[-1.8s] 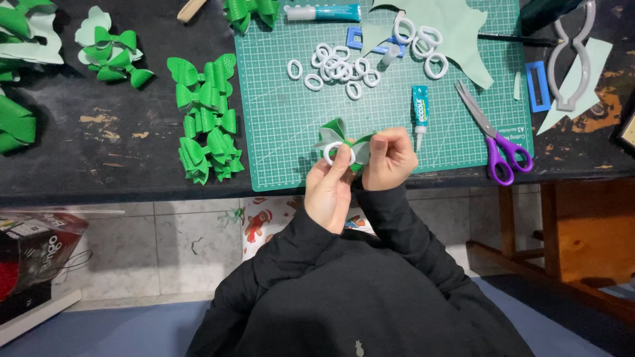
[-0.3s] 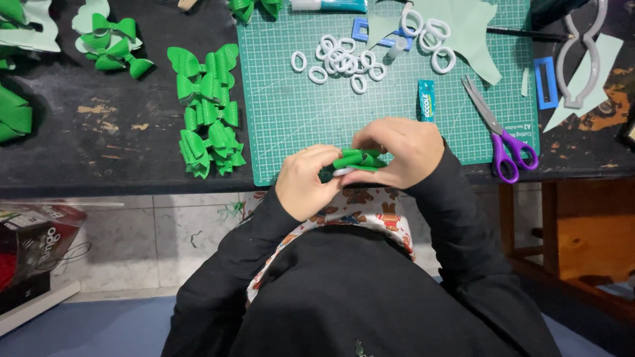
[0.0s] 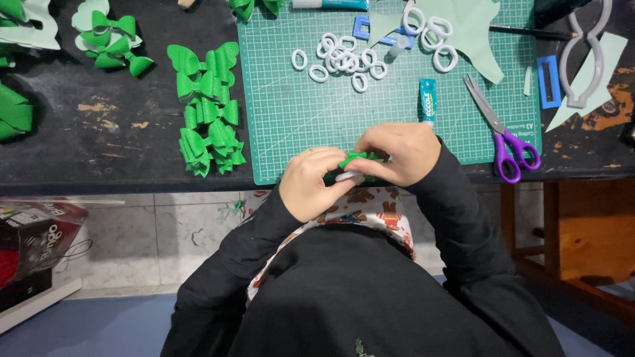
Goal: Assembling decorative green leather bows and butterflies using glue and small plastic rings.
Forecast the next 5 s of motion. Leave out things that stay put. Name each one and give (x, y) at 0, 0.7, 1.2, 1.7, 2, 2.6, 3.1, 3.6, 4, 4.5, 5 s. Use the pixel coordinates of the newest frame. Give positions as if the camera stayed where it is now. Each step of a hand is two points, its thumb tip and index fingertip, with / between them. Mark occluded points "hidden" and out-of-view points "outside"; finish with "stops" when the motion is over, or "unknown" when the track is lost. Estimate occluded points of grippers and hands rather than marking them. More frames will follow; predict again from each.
green bow with white ring: (357, 164) (363, 178) stops
left hand: (356, 182)/(353, 165) (362, 191)/(360, 176) (362, 192)/(360, 178) (363, 190)/(357, 179) (364, 190)/(359, 178) (363, 190)/(360, 179) (363, 189)/(360, 178) (364, 187)/(361, 176) (363, 186)/(364, 172) (364, 187)/(363, 174) (365, 186)/(361, 176)
right hand: (349, 167)/(363, 153) (360, 157)/(368, 162) (359, 156)/(371, 163) (358, 151)/(372, 160) (358, 151)/(373, 161) (358, 150)/(371, 161) (358, 148)/(371, 160) stops

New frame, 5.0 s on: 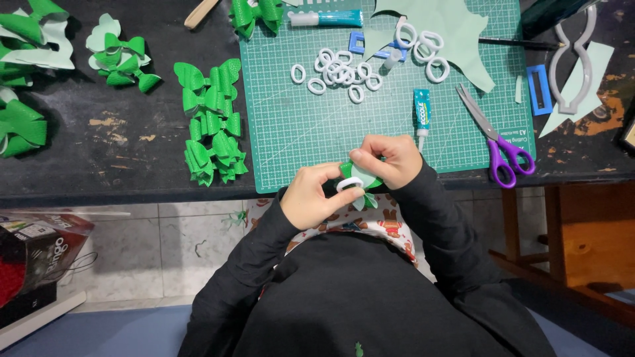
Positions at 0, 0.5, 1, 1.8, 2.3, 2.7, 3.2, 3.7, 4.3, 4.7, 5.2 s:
right hand: (355, 155)/(364, 165) (354, 155)/(363, 165) (354, 155)/(363, 166) (355, 153)/(361, 163) (377, 137)/(369, 147) (415, 135)/(419, 118) (375, 152)/(376, 126) (348, 159)/(365, 164) (351, 157)/(364, 169) stops

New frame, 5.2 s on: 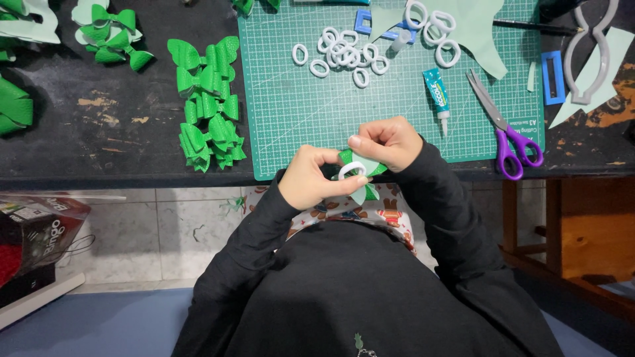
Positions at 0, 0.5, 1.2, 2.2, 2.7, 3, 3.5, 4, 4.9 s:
green bow with white ring: (361, 172) (363, 172) (356, 157) (349, 141) (341, 148) (333, 151) (256, 20) (250, 17) (272, 26)
green leather butterfly cutout: (203, 54) (203, 54) (203, 54) (203, 54) (203, 54) (203, 54) (203, 54) (203, 54) (186, 41)
left hand: (361, 184)/(359, 176) (361, 186)/(361, 178) (355, 167)/(358, 152) (330, 174)/(336, 113) (326, 144)/(331, 116) (326, 152)/(328, 116) (311, 190)/(311, 173) (313, 204)/(316, 188) (295, 198)/(297, 184)
right hand: (353, 142)/(369, 158) (354, 140)/(362, 159) (389, 131)/(365, 140) (372, 154)/(383, 107) (367, 158)/(381, 108) (357, 156)/(349, 135) (280, 8)/outside (264, 9)/outside (215, 51)/(196, 47)

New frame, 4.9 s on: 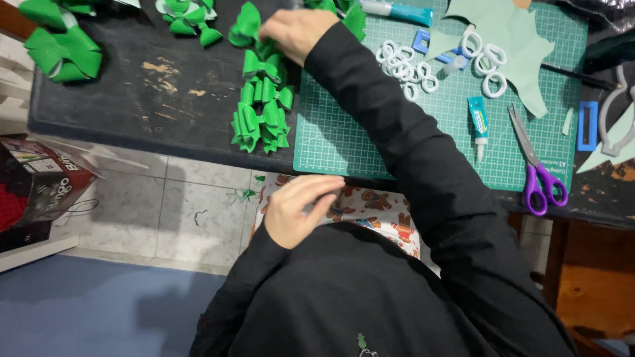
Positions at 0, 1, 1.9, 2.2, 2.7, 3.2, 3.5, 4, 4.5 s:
teal glue tube with open nozzle: (477, 123) (484, 120) (476, 141) (462, 143) (447, 139) (432, 141) (427, 140) stops
green leather butterfly cutout: (256, 30) (390, 140) (385, 151) (384, 149) (391, 147) stops
left hand: (332, 195)/(338, 182) (379, 150)/(395, 125) (392, 211)/(396, 158) (405, 211)/(397, 148) (412, 209)/(395, 145) (412, 210)/(397, 145) (410, 209)/(401, 145) (407, 206)/(403, 145) (411, 201)/(401, 145)
right hand: (279, 45)/(265, 37) (474, 133)/(484, 119) (476, 143)/(476, 135) (453, 147)/(451, 139) (438, 144)/(439, 136) (422, 142)/(421, 135) (418, 141)/(419, 136) stops

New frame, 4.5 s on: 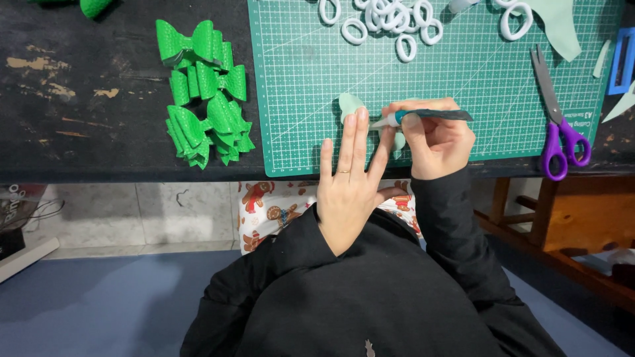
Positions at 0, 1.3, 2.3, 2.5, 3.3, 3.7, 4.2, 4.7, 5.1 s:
teal glue tube with open nozzle: (420, 116) (413, 129) (501, 84) stops
large white ring: (516, 21) (516, 21) (526, 24) (519, 65) (390, 171) (388, 181) (377, 185) (391, 133) (386, 128)
left hand: (404, 185)/(387, 123) (401, 190)/(397, 128) (416, 209)/(415, 155) (400, 181)/(401, 156) (376, 171)/(379, 158) (373, 181)/(373, 164) (371, 182)/(367, 168) (374, 133)/(375, 126) (371, 128)/(372, 121)
right hand: (407, 116)/(409, 107) (410, 124)/(415, 119) (539, 24)/(545, 25) (540, 52)/(542, 51) (398, 165)/(405, 157) (391, 177)/(406, 163) (379, 188)/(394, 173) (398, 131)/(412, 119) (393, 125)/(404, 114)

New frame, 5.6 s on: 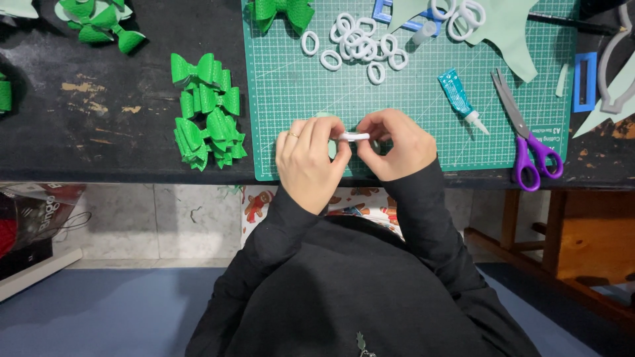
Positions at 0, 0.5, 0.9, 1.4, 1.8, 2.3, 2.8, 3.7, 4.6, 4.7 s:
left hand: (342, 138)/(337, 131) (345, 146)/(351, 130) (340, 148)/(348, 133) (340, 164)/(346, 130) (342, 174)/(345, 132) (341, 175)/(348, 132) (335, 176)/(348, 132) stops
right hand: (360, 137)/(367, 126) (359, 134)/(364, 123) (357, 136)/(362, 124) (354, 136)/(360, 121) (369, 141)/(376, 121) (376, 138)/(383, 127) (374, 138)/(380, 132) stops

